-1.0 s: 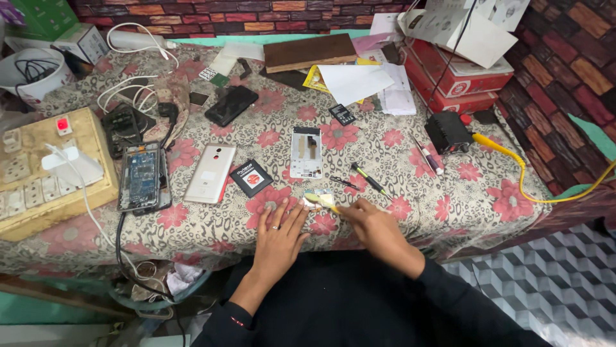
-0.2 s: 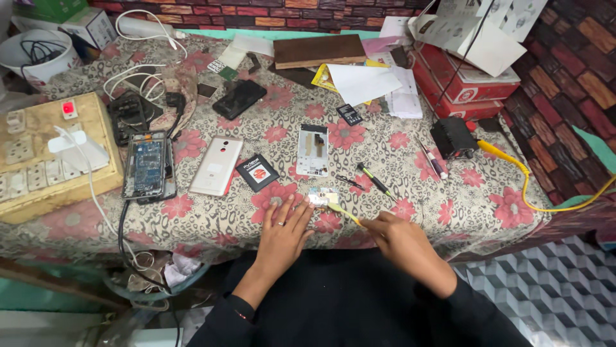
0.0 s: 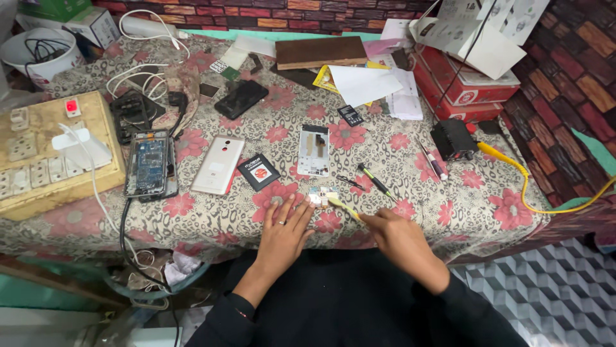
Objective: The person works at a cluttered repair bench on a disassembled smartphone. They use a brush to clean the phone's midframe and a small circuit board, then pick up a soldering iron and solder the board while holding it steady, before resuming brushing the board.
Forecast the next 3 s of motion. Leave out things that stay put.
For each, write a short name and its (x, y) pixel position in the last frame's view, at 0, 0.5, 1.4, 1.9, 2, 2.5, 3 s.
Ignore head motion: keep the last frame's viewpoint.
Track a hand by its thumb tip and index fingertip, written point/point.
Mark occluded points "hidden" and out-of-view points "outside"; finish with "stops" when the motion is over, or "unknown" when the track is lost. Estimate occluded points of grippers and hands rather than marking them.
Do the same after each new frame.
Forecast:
yellow toothbrush: (355, 215) (349, 214) (353, 219) (361, 206) (360, 207) (341, 199) (347, 196)
right hand: (374, 228)/(361, 214) (365, 231)/(353, 213) (366, 237)/(359, 221) (382, 221)/(369, 207) (376, 217)/(364, 205) (352, 211)/(343, 198) (358, 208)/(350, 196)

